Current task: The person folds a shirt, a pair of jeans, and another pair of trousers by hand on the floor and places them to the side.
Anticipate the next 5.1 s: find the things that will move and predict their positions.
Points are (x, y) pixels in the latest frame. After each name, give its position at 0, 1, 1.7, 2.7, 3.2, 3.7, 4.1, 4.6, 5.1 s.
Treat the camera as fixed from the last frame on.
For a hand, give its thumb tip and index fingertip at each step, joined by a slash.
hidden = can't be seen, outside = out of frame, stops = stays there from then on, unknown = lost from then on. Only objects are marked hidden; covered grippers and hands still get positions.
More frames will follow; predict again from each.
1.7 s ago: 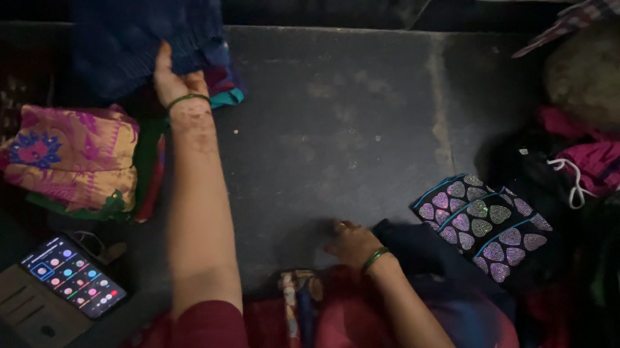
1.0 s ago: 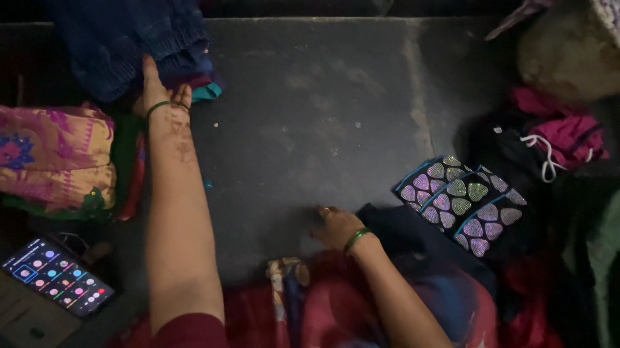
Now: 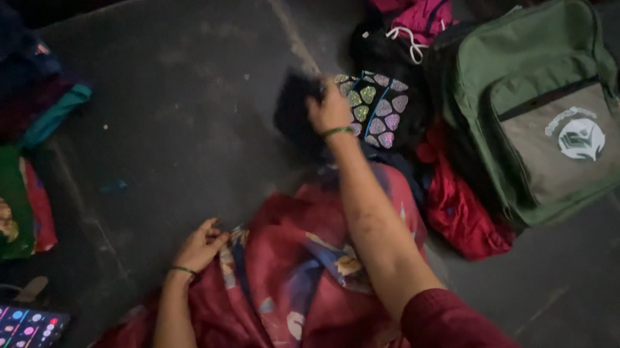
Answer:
navy trousers with red drawstring: (300, 116) (285, 113) (247, 191) (151, 130) (183, 173) (192, 189) (206, 180) (207, 176) (209, 156)
left hand: (227, 234)/(217, 217) (194, 208)/(205, 197) (189, 204)/(183, 219) (83, 239)/(48, 238) (102, 233)/(98, 242) (104, 242)/(102, 250) (113, 253)/(88, 265) (127, 231)/(107, 229) (31, 154)/outside
right hand: (310, 104)/(324, 83) (298, 143)/(293, 112) (301, 164)/(298, 140) (298, 103)/(296, 83) (284, 135)/(295, 133) (314, 86)/(304, 90) (302, 117)/(302, 107) (312, 132)/(322, 129) (313, 137)/(316, 132)

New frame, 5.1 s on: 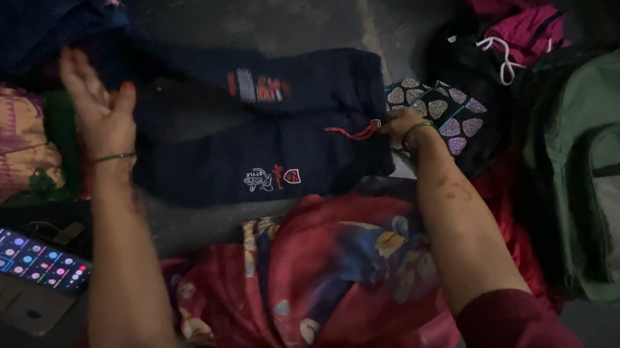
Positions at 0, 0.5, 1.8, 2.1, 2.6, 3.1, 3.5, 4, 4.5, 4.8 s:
navy trousers with red drawstring: (276, 130) (272, 127) (302, 108) (297, 114) (311, 116) (316, 115) (310, 119) (253, 151) (266, 162) (265, 162)
left hand: (127, 94)/(69, 57) (344, 136)/(340, 126) (217, 165)/(201, 143) (154, 198)/(117, 179) (160, 156)/(139, 146) (206, 82)/(185, 64) (96, 60)/(111, 63) (1, 184)/(14, 176) (115, 227)/(112, 208) (103, 219)/(100, 202)
right hand: (379, 132)/(383, 128) (375, 125)/(392, 113) (384, 123)/(405, 117) (396, 110)/(406, 104) (414, 100)/(429, 95) (398, 100)/(408, 96) (386, 90)/(400, 66) (368, 72)/(368, 61) (408, 120)/(427, 109) (408, 134)/(429, 130)

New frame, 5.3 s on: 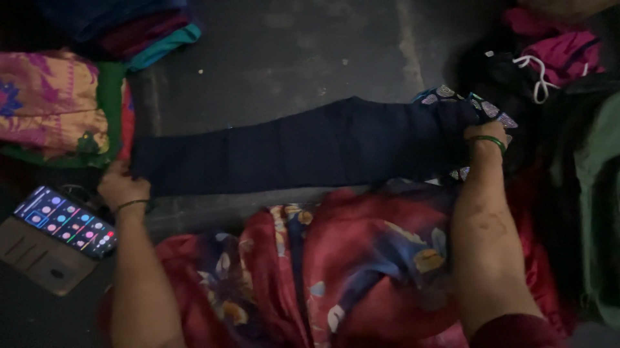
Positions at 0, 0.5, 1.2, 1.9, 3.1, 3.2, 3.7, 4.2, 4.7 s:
navy trousers with red drawstring: (310, 148) (309, 149) (307, 149) (304, 120) (286, 139) (278, 147) (259, 144) (311, 137) (307, 138)
left hand: (140, 177)/(127, 165) (174, 180)/(137, 170) (178, 181)/(148, 172) (98, 160)/(100, 173) (104, 174)/(93, 172) (113, 179)/(96, 179) (92, 160)/(75, 165) (268, 143)/(255, 133) (223, 162)/(184, 151)
right hand: (471, 132)/(485, 133) (446, 135)/(472, 133) (447, 118)/(478, 101) (535, 91)/(525, 74) (453, 101)/(465, 94) (440, 106)/(447, 100) (429, 104)/(435, 100) (400, 113)/(421, 109) (398, 115)/(416, 111)

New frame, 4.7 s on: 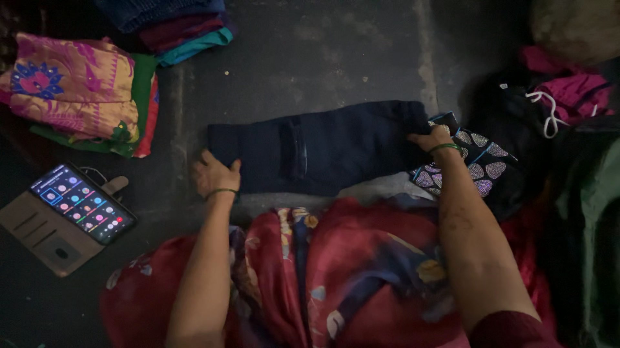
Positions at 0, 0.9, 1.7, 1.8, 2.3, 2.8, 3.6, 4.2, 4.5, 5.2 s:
navy trousers with red drawstring: (320, 148) (301, 146) (285, 143) (291, 144) (261, 144) (261, 147) (263, 121) (265, 131) (260, 134) (269, 134)
left hand: (236, 163)/(200, 148) (291, 154)/(284, 145) (309, 163)/(296, 139) (317, 163)/(305, 140) (212, 145)/(224, 154) (241, 159)/(231, 146) (260, 160)/(254, 119) (275, 161)/(275, 137) (274, 177)/(272, 149) (237, 143)/(240, 139)
right hand: (408, 136)/(426, 134) (373, 143)/(396, 123) (345, 156)/(358, 151) (351, 147)/(363, 143) (275, 199)/(268, 168) (282, 213)/(258, 178) (285, 178)/(280, 162) (297, 196)/(293, 165) (296, 182)/(301, 163) (327, 123)/(322, 120)

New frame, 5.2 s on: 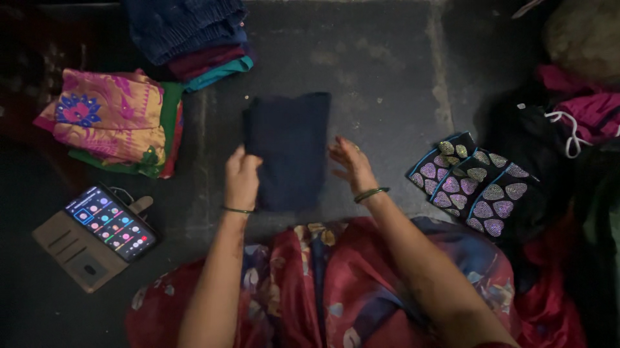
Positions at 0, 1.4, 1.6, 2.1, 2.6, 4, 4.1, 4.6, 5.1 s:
navy trousers with red drawstring: (288, 152) (156, 13) (154, 9) (170, 10) (169, 17) stops
pink trousers with white drawstring: (586, 108) (586, 108) (586, 108) (586, 108) (586, 108) (411, 99) (382, 109) (367, 111) (373, 113)
left hand: (257, 161)/(260, 157) (172, 20)/(206, 37) (176, 21)/(183, 25) (183, 17)/(188, 25) (212, 46)/(205, 47) (267, 205)/(259, 188) (272, 198)/(265, 176) (273, 167)/(274, 162) (324, 161)/(310, 137)
right hand: (344, 140)/(339, 137) (321, 176)/(316, 169) (322, 179)/(316, 171) (320, 182)/(315, 173) (326, 180)/(322, 167) (402, 182)/(390, 175) (378, 173)/(367, 164) (325, 233)/(326, 223) (315, 240)/(315, 225)

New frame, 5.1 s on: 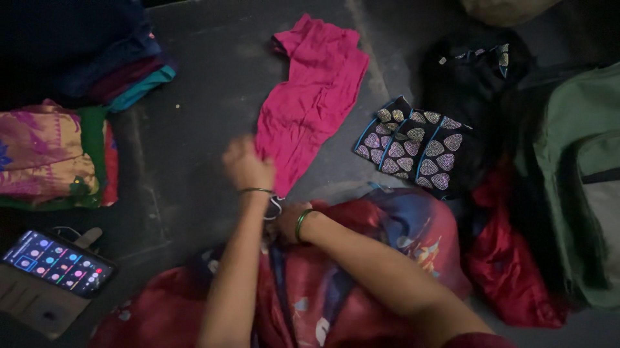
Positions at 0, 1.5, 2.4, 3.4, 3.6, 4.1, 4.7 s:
pink trousers with white drawstring: (312, 102) (302, 112) (319, 132) (273, 145) (264, 149) (258, 147) (268, 147)
left hand: (271, 160)/(251, 140) (228, 172)/(225, 164) (304, 211)/(303, 190) (172, 185)/(160, 174) (183, 196)/(161, 195) (228, 209)/(182, 192) (225, 209)/(184, 189)
right hand: (281, 241)/(280, 225) (316, 172)/(310, 142) (374, 112)/(377, 117) (333, 138)/(340, 135) (318, 149)/(330, 151) (304, 150)/(305, 127) (343, 116)/(349, 108)

